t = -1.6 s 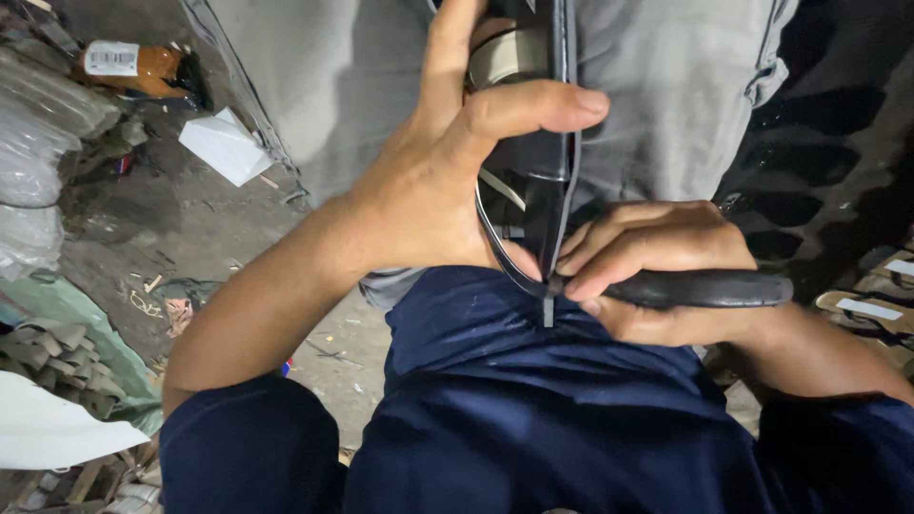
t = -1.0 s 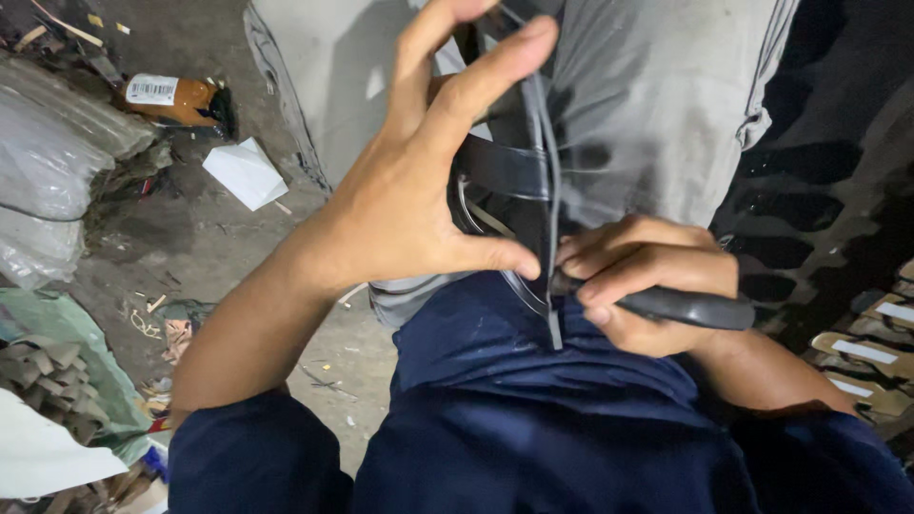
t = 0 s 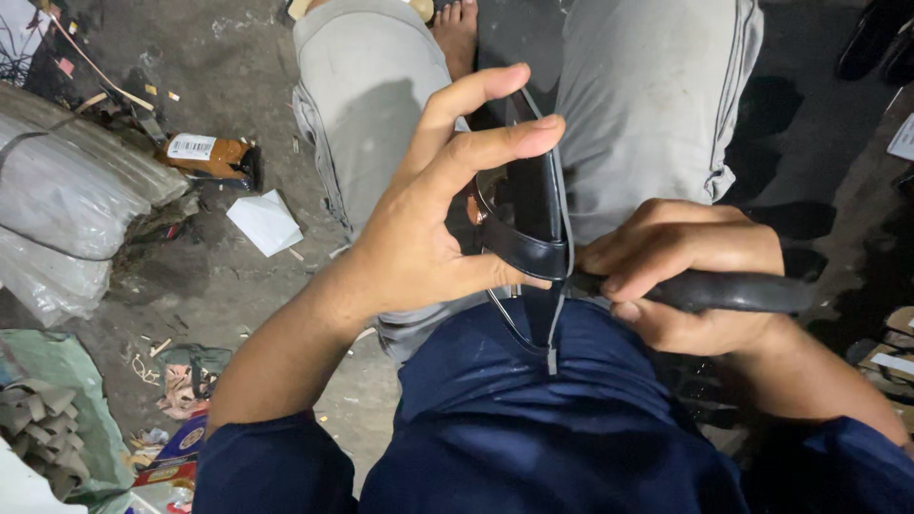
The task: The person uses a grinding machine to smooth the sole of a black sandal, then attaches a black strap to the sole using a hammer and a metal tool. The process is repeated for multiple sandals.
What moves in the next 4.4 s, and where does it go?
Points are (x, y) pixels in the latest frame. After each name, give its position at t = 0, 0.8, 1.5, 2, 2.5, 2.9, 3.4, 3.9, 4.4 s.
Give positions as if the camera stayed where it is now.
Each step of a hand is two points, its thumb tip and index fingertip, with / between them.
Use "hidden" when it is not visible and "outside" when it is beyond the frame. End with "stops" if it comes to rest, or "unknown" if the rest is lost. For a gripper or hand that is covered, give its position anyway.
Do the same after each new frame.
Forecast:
black strappy sandal: (531, 228) (547, 231) (562, 230) (573, 220) (571, 244) (556, 249) (539, 274) (529, 278) (533, 267)
black-handled hammer: (685, 291) (710, 277) (754, 250) (728, 263) (823, 328) (712, 326) (662, 315) (654, 324) (664, 328)
left hand: (550, 280)/(541, 149) (557, 298)/(556, 158) (572, 267)/(586, 158) (582, 256)/(592, 195) (601, 322)/(616, 178) (577, 314)/(611, 200) (553, 323)/(583, 245) (552, 322)/(580, 261) (560, 341)/(590, 295)
right hand: (613, 298)/(617, 289) (625, 295)/(632, 286) (653, 274)/(660, 264) (648, 264)/(657, 255) (702, 340)/(700, 322) (635, 320)/(638, 312) (596, 315)/(605, 311) (590, 314)/(599, 312) (604, 330)/(610, 323)

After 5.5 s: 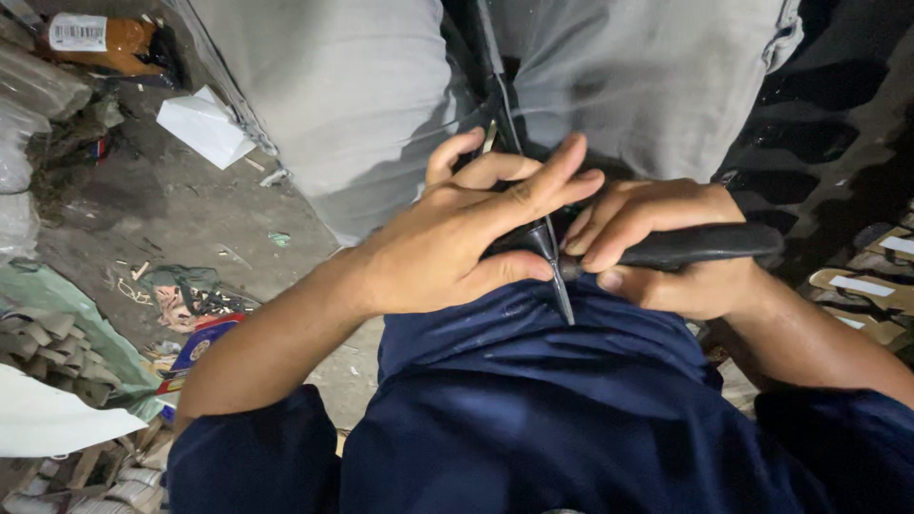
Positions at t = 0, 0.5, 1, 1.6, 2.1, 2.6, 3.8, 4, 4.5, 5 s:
black strappy sandal: (514, 160) (543, 154) (506, 156) (517, 166) (525, 169) (502, 187) (532, 230) (538, 232) (535, 174) (540, 177)
black-handled hammer: (668, 248) (682, 265) (680, 299) (672, 309) (701, 268) (684, 263) (754, 217) (739, 188) (726, 217) (699, 272)
left hand: (548, 280)/(576, 146) (581, 215)/(530, 74) (525, 280)/(518, 60) (541, 314)/(551, 115) (546, 286)/(560, 98) (481, 230)/outside (521, 242)/(509, 73) (527, 240)/(524, 55) (530, 265)/outside (541, 282)/outside
right hand: (600, 276)/(597, 264) (587, 246)/(625, 208) (603, 304)/(609, 288) (590, 318)/(591, 310) (602, 284)/(602, 266) (596, 288)/(596, 267) (609, 258)/(596, 238) (622, 240)/(604, 220) (645, 245)/(643, 234) (614, 298)/(616, 283)

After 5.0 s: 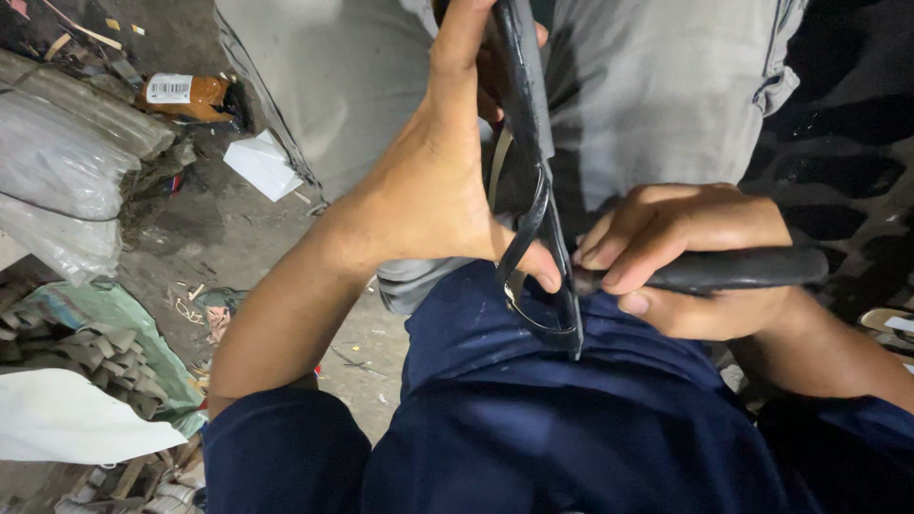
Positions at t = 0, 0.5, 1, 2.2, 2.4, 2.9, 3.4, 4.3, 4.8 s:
black strappy sandal: (540, 178) (439, 157) (415, 142) (385, 141) (363, 160) (322, 201) (372, 196) (712, 128) (707, 129)
black-handled hammer: (697, 270) (645, 213) (644, 189) stops
left hand: (548, 280)/outside (395, 136)/outside (301, 98)/outside (365, 132)/(51, 62) (381, 137)/(20, 90) (426, 193)/(98, 147) (471, 203)/(248, 114) (550, 185)/(576, 110) (572, 189)/(597, 112)
right hand: (616, 296)/(617, 281) (669, 215)/(670, 143) (705, 264)/(734, 173) (679, 195)/(723, 114) (713, 192)/(743, 114) (625, 213)/(685, 109) (611, 222)/(681, 65) (879, 158)/(905, 125) (860, 152)/(888, 121)

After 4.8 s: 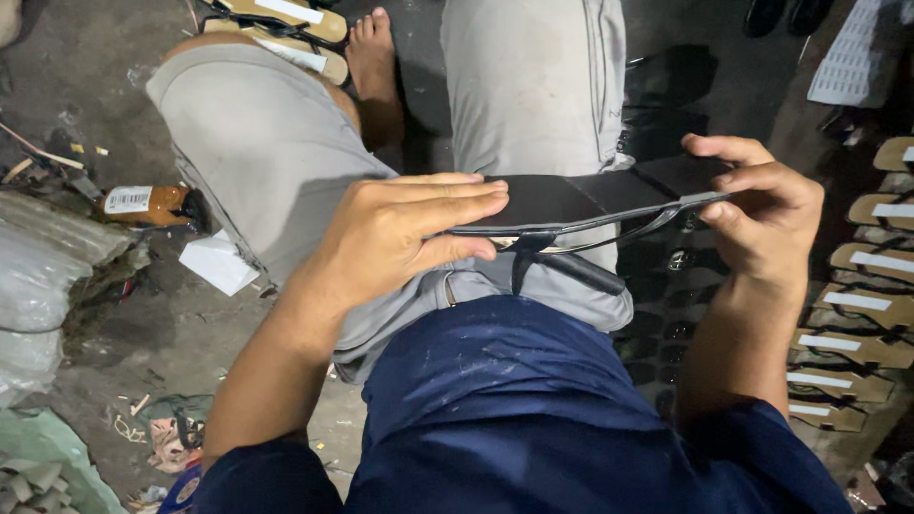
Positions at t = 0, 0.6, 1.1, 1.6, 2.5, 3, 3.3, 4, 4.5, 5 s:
black strappy sandal: (578, 207) (568, 205) (570, 211) (611, 188) outside outside stops
left hand: (492, 257)/(500, 199) (507, 254)/(509, 197) (533, 264)/(532, 220) (535, 218)/(536, 188) (264, 53)/(232, 26) (292, 18)/outside outside outside outside outside
right hand: (706, 215)/(719, 192) (690, 196)/(694, 174) (690, 196)/(698, 177) (677, 210)/(691, 179) (715, 40)/(706, 52) outside outside outside outside outside

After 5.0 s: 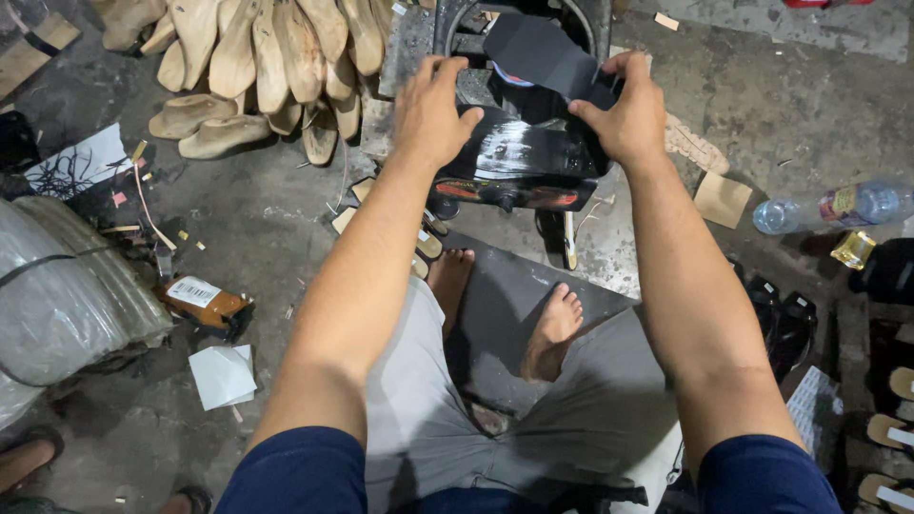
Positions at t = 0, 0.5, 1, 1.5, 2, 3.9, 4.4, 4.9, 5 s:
black rubber outsole: (550, 60) (560, 119) (497, 55) (463, 75) (586, 400) (623, 428) stops
sandal upper with tan underside and black straps: (560, 236) (560, 236) (560, 236) (560, 236) (579, 217) hidden hidden (571, 146) (594, 143)
left hand: (478, 113)/(462, 58) (500, 161)/(496, 119) (462, 107)/(445, 77) (443, 114)/(421, 82) (542, 377)/(540, 357) (593, 272)/(567, 260) (605, 293)/(574, 260) (604, 303)/(573, 268) (605, 305)/(573, 269)
right hand: (570, 104)/(613, 63) (584, 151)/(616, 92) (591, 121)/(629, 40) (743, 117)/(775, 94) (574, 264)/(586, 233) (508, 187)/(512, 171) unknown

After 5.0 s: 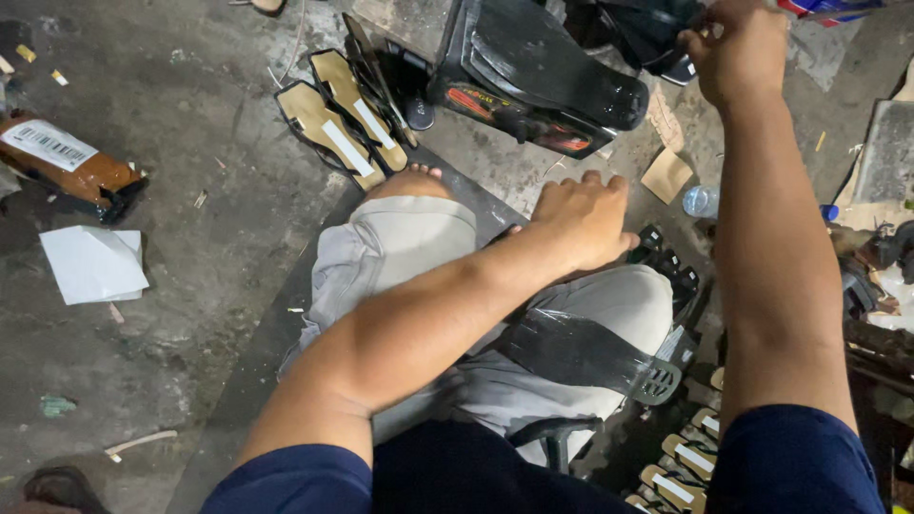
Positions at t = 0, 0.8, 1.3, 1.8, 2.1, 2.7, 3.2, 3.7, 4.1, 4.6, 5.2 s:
black rubber outsole: (586, 354) (586, 354) (681, 448) (556, 441) (520, 432) (533, 456) (521, 462) (513, 425) (570, 418) (554, 428) (565, 428)
sandal upper with tan underside and black straps: (646, 31) (610, 450) (573, 491) outside outside outside outside (579, 463) (632, 448) (610, 449) (665, 481)
left hand: (633, 243)/(610, 191) (614, 297)/(635, 238) (552, 377)/(580, 337) (535, 422)/(594, 392) (537, 472)/(610, 443) (563, 495)/(613, 456) (557, 506)/(592, 410) (505, 412)/(497, 302) (458, 465)/(481, 357) (519, 483)/(508, 441) (566, 452)/(556, 400)
right hand: (682, 41)/(693, 24) (639, 372)/(647, 347) (742, 485)/(742, 482) (610, 476)/(608, 451) (575, 454)/(584, 433) (572, 458)/(580, 434) (563, 473)/(586, 436) outside/(567, 459) (661, 475)/(678, 456) (625, 459)/(647, 436) (648, 466)/(682, 447)

